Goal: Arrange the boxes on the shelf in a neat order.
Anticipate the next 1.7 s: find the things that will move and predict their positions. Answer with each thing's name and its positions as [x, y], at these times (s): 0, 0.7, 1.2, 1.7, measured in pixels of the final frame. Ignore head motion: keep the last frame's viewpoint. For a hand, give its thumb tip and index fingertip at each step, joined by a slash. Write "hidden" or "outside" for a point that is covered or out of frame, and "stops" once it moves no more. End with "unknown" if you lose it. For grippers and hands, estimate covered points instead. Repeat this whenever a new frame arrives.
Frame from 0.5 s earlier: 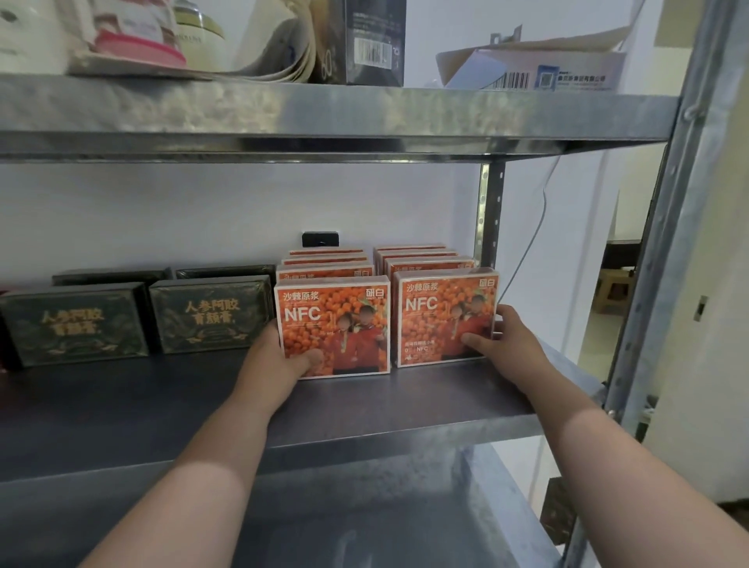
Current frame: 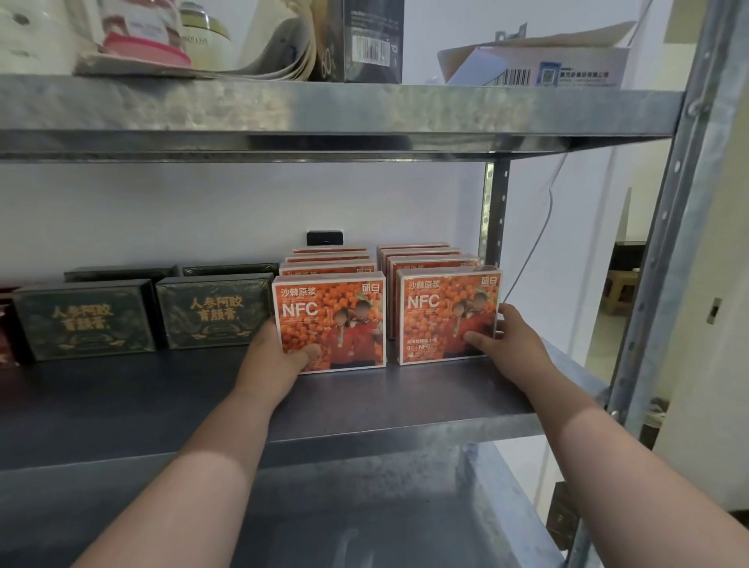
left hand: [319, 346]/[301, 324] [321, 336]/[286, 310] [369, 327]/[354, 260] [364, 326]/[352, 266]
right hand: [465, 332]/[486, 306] [466, 333]/[499, 294] [418, 329]/[428, 262] [422, 329]/[428, 264]

